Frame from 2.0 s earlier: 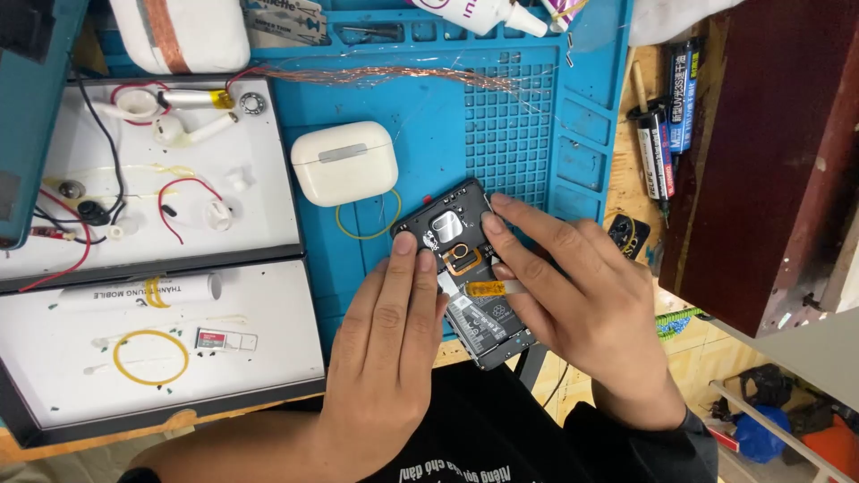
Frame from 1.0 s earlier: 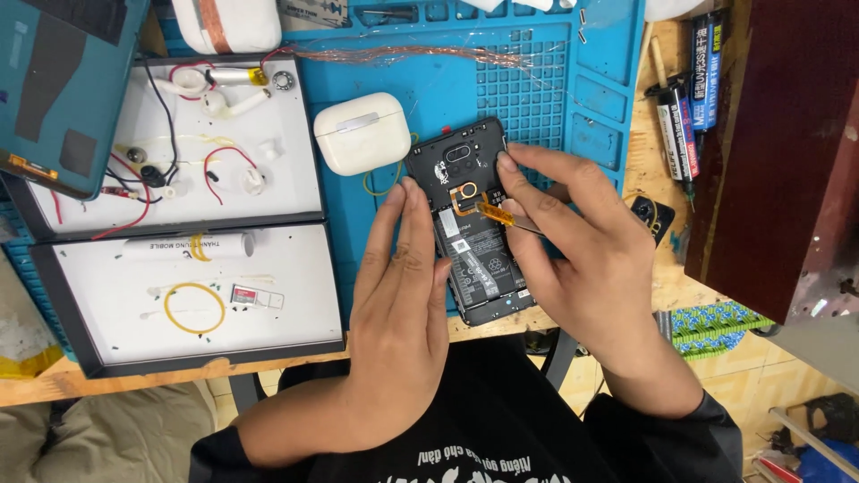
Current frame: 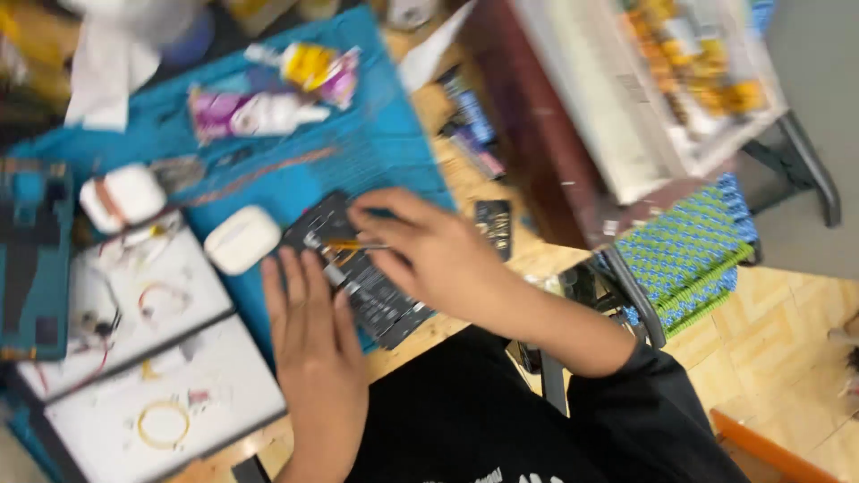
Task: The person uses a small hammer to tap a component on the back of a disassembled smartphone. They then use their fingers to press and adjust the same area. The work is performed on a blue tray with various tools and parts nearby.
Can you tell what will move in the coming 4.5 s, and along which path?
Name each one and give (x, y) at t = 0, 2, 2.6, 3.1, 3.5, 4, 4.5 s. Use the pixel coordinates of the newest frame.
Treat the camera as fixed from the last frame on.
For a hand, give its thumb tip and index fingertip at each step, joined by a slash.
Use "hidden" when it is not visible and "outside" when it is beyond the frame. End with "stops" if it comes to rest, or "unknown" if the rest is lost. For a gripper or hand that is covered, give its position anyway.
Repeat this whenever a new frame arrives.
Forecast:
disassembled black smartphone: (356, 268) (346, 249) stops
yellow precision screwdriver: hidden hidden (168, 342) (129, 377) (125, 400) (411, 365) (480, 334)
left hand: (342, 297)/(311, 257) (205, 439)/(173, 455) (187, 455)/(155, 463) (199, 445)/(159, 464) (182, 482)/outside (377, 444)/(347, 427) (419, 404)/(405, 386)

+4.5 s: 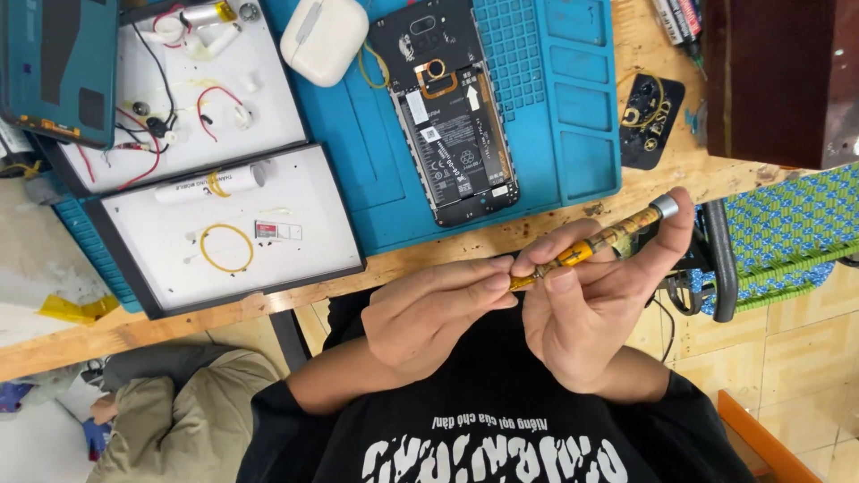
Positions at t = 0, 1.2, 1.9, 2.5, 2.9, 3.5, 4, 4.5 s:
yellow precision screwdriver: (593, 246) (556, 225) (535, 224) outside outside outside outside outside
left hand: (508, 306)/(500, 281) (480, 287)/(463, 270) (464, 286)/(452, 272) (461, 146)/(452, 171) (458, 90)/(461, 121) (459, 86)/(461, 114) (458, 93)/(458, 124) (476, 88)/(468, 100)
right hand: (554, 272)/(675, 205) (525, 251)/(633, 172) (513, 253)/(601, 166) (572, 43)/outside outside outside (504, 13)/outside (504, 21)/outside

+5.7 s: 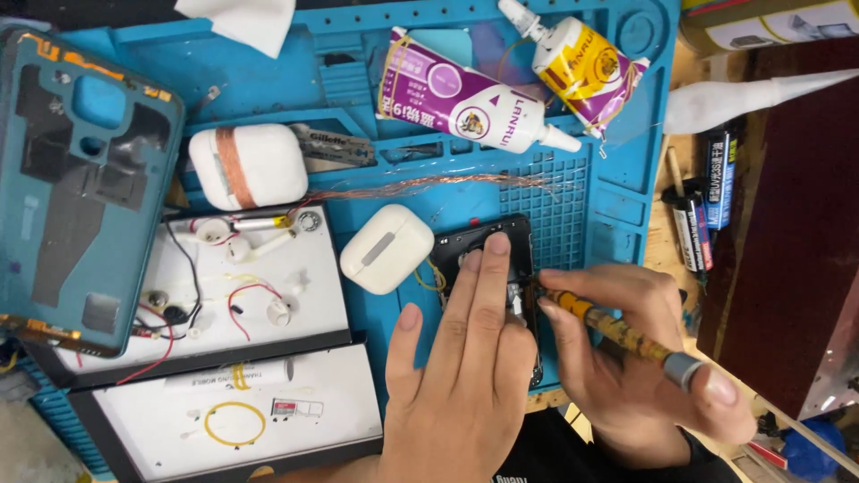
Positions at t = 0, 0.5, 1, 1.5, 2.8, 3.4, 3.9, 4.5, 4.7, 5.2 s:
yellow precision screwdriver: (620, 333) (639, 371) outside outside (490, 312) (494, 290) (542, 237) (528, 230) (499, 219) (502, 239)
left hand: (528, 319)/(512, 350) (508, 451)/(492, 450) outside outside (404, 340)/(428, 277) (401, 327)/(424, 276) (339, 358)/(429, 265) (388, 308)/(434, 276) (377, 324)/(432, 277) outside
right hand: (555, 306)/(558, 278) (578, 389)/(767, 333) (555, 474)/outside outside (449, 279)/(537, 376) (458, 248)/(527, 362) (535, 253)/(628, 294) (525, 226)/(618, 279) (492, 236)/(649, 289) (470, 246)/(465, 229)

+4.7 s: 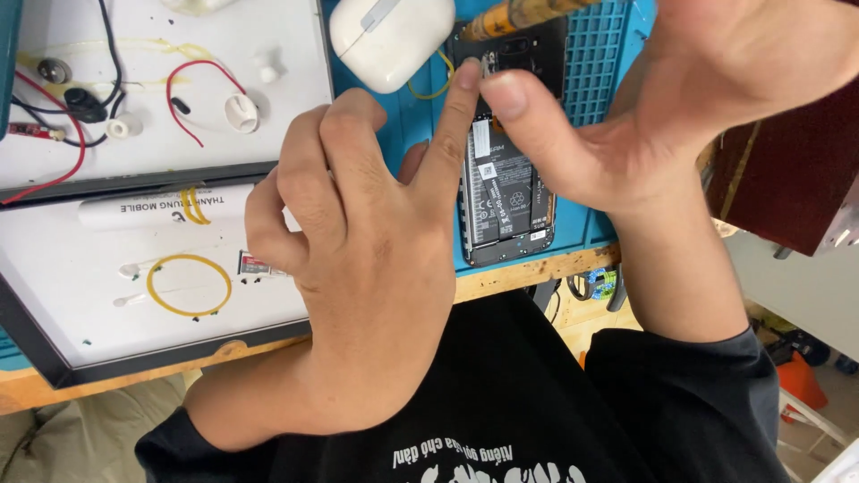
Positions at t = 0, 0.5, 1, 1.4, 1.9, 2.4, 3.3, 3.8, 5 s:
yellow precision screwdriver: (534, 11) outside (116, 388) (124, 385) (487, 344) (562, 315) (749, 225) (624, 84) (564, 109)
left hand: (384, 132)/(464, 51) (490, 350)/(524, 346) (463, 414)/(449, 409) (435, 433)/(412, 438) (380, 456)/(354, 479) (422, 417)/(416, 431) (492, 261)/(478, 224) (438, 178)/(470, 108) (449, 159)/(454, 93)
right hand: (507, 71)/(749, 38) outside (170, 381)/(57, 422) (170, 386)/(92, 407) (435, 396)/(604, 240) (497, 357)/(693, 241) (620, 184)/outside (538, 93)/(771, 84) (522, 130)/(605, 75)

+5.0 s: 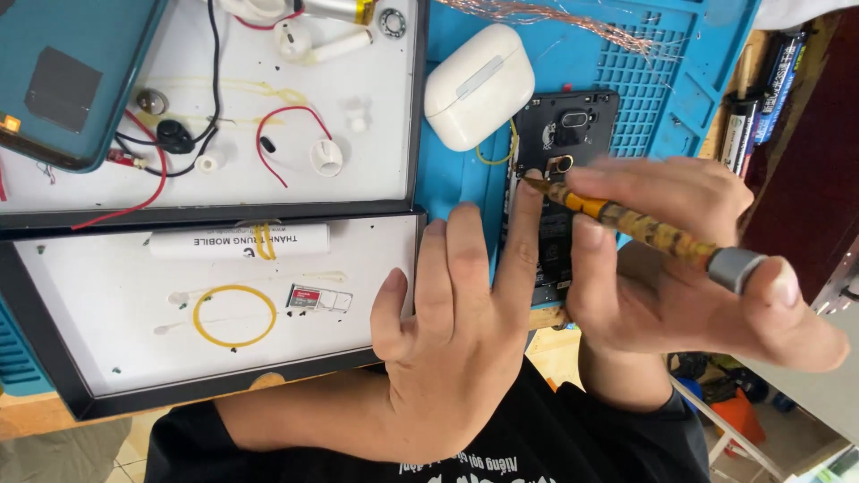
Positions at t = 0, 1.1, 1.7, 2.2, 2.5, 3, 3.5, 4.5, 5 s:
yellow precision screwdriver: (642, 229) (604, 189) (264, 385) outside (572, 395) (691, 374) outside (776, 120) (755, 139)
left hand: (516, 243)/(522, 183) (510, 264)/(505, 216) outside/(470, 459) outside outside (589, 477)/outside outside (567, 319)/(534, 274) (529, 381)/(520, 380)
right hand: (591, 232)/(693, 220) (594, 179)/(590, 173) (263, 376)/(254, 397) outside (523, 455)/(701, 327) (646, 416)/(794, 330) (667, 435)/outside (662, 127)/outside unknown

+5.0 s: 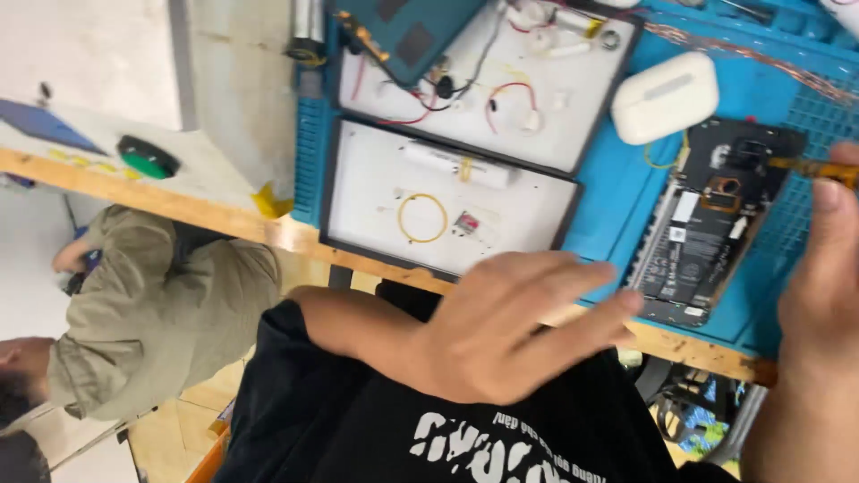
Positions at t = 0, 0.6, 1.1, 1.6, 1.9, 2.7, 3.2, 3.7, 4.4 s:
yellow precision screwdriver: outside outside outside outside (452, 191) (655, 304) (759, 353) (829, 412) outside
left hand: (635, 336)/(634, 295) (388, 198)/(390, 193) (361, 180)/(364, 184) (415, 228)/(417, 222) (528, 377)/(523, 381) (527, 355)/(501, 331) (617, 389)/(610, 385) (648, 371)/(656, 330) (725, 386)/(733, 374)

